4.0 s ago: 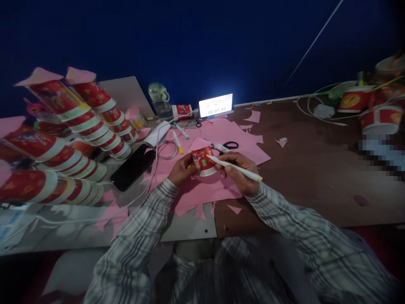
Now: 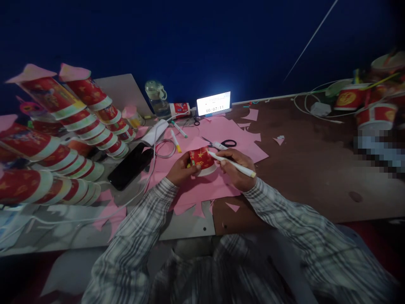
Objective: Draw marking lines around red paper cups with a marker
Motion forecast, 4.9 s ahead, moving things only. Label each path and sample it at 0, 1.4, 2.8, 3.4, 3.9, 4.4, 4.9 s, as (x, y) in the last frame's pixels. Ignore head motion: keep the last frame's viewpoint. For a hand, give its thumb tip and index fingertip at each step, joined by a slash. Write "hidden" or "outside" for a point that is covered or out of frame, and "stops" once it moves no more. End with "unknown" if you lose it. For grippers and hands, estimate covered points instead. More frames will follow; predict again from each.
red paper cup with pink cone top: (202, 160) (202, 159) (199, 157) (201, 162) (197, 162) (199, 156) (198, 150)
white marker with yellow end: (232, 164) (233, 162) (241, 155) (244, 156) (238, 166) (239, 177) (240, 171)
left hand: (203, 165)/(200, 155) (202, 165)/(201, 154) (198, 170)/(200, 154) (197, 176)/(202, 162) (194, 173)/(199, 159) (194, 166)/(199, 158) (194, 160)/(198, 152)
right hand: (220, 159)/(215, 156) (221, 158)/(216, 153) (237, 153)/(228, 146) (232, 157)/(228, 146) (226, 171)/(219, 163) (219, 178)/(210, 174) (220, 171)/(214, 164)

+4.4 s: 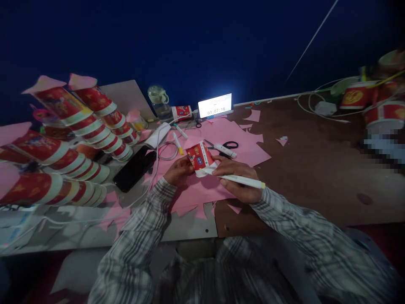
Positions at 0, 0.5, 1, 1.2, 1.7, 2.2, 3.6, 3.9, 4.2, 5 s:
white marker with yellow end: (239, 179) (241, 173) (229, 169) (228, 169) (226, 167) (226, 165) (230, 164) (231, 162) (235, 158) (238, 156)
left hand: (196, 168)/(201, 160) (196, 163)/(200, 154) (203, 164)/(198, 152) (205, 164)/(197, 152) (206, 165)/(197, 153) (201, 161)/(198, 153) (198, 159)/(198, 151) (198, 159)/(198, 151) (196, 158)/(198, 151) (192, 159)/(199, 151)
right hand: (220, 180)/(211, 176) (221, 173)/(214, 167) (218, 167)/(210, 160) (217, 166)/(210, 159) (215, 166)/(208, 158) (216, 163)/(209, 156) (218, 163)/(212, 156) (220, 161)/(214, 154) (224, 156)/(218, 151) (227, 154)/(222, 149)

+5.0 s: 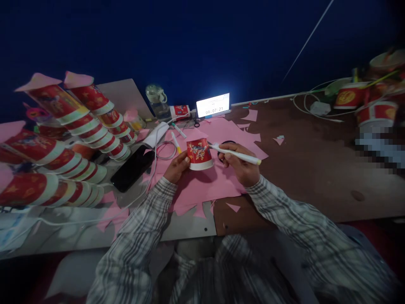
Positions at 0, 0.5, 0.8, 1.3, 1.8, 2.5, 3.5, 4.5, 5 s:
white marker with yellow end: (236, 155) (238, 155) (237, 157) (233, 164) (236, 148) (241, 141) (248, 137) (253, 142) (257, 140)
white marker with green end: (180, 131) (180, 131) (180, 131) (180, 131) (180, 131) (180, 131) (187, 132) (246, 167) (256, 176)
green marker cap: hidden hidden hidden hidden hidden hidden hidden (224, 194) (248, 193)
left hand: (191, 158)/(197, 151) (187, 157)/(193, 151) (189, 155)/(192, 147) (191, 154)/(192, 147) (200, 161)/(196, 149) (192, 164)/(192, 158) (182, 133)/(184, 131) (242, 170)/(237, 171) (215, 176)/(211, 164)
right hand: (225, 152)/(220, 148) (227, 156)/(222, 156) (230, 157)/(222, 149) (223, 164)/(216, 148) (223, 152)/(228, 134) (228, 145)/(233, 129) (236, 138)/(241, 124) (239, 151)/(233, 131) (252, 142)/(239, 139)

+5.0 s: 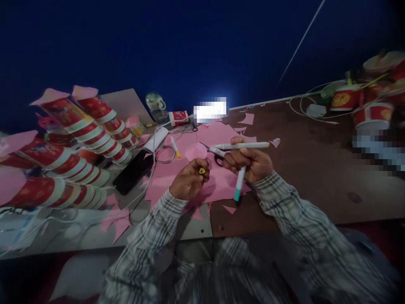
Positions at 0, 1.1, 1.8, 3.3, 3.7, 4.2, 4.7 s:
white marker with yellow end: (244, 145) (234, 156) (229, 158) (166, 168) stops
white marker with green end: (240, 178) (229, 176) (220, 182) (225, 173) (223, 162) (226, 162) (299, 131)
yellow marker cap: (202, 171) (207, 171) (207, 172) (157, 177) stops
green marker cap: (237, 195) (228, 185) (220, 192) (219, 189) (219, 185) (220, 181) hidden
left hand: (207, 179)/(205, 167) (212, 174)/(209, 171) (209, 174)/(209, 172) (223, 192)/(221, 185) (224, 177)/(224, 181) (229, 178)/(225, 189) (238, 227)/(231, 244)
right hand: (240, 147)/(229, 144) (224, 160)/(219, 164) (216, 163)/(213, 169) (226, 140)/(224, 145) (218, 152)/(219, 164) (225, 144)/(226, 164) (285, 111)/(286, 138)

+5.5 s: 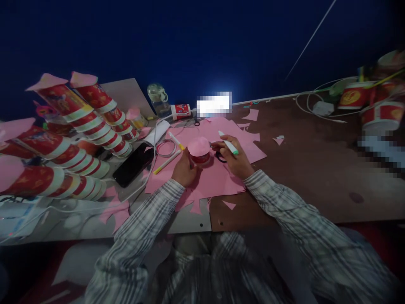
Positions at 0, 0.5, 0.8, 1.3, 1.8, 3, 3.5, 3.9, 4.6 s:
white marker with green end: (229, 144) (226, 147) (225, 149) (236, 160) (226, 161) (228, 161) (228, 161) (228, 162) (232, 160)
left hand: (200, 165)/(194, 148) (209, 167)/(198, 146) (211, 167)/(202, 146) (206, 162)/(199, 150) (194, 155)/(201, 149) stops
right hand: (219, 149)/(221, 140) (214, 156)/(217, 140) (212, 160)/(215, 143) (230, 160)/(221, 151) (221, 164)/(214, 153) (224, 162)/(215, 155) (223, 163)/(214, 156) (223, 162)/(215, 158) (227, 160)/(217, 156)

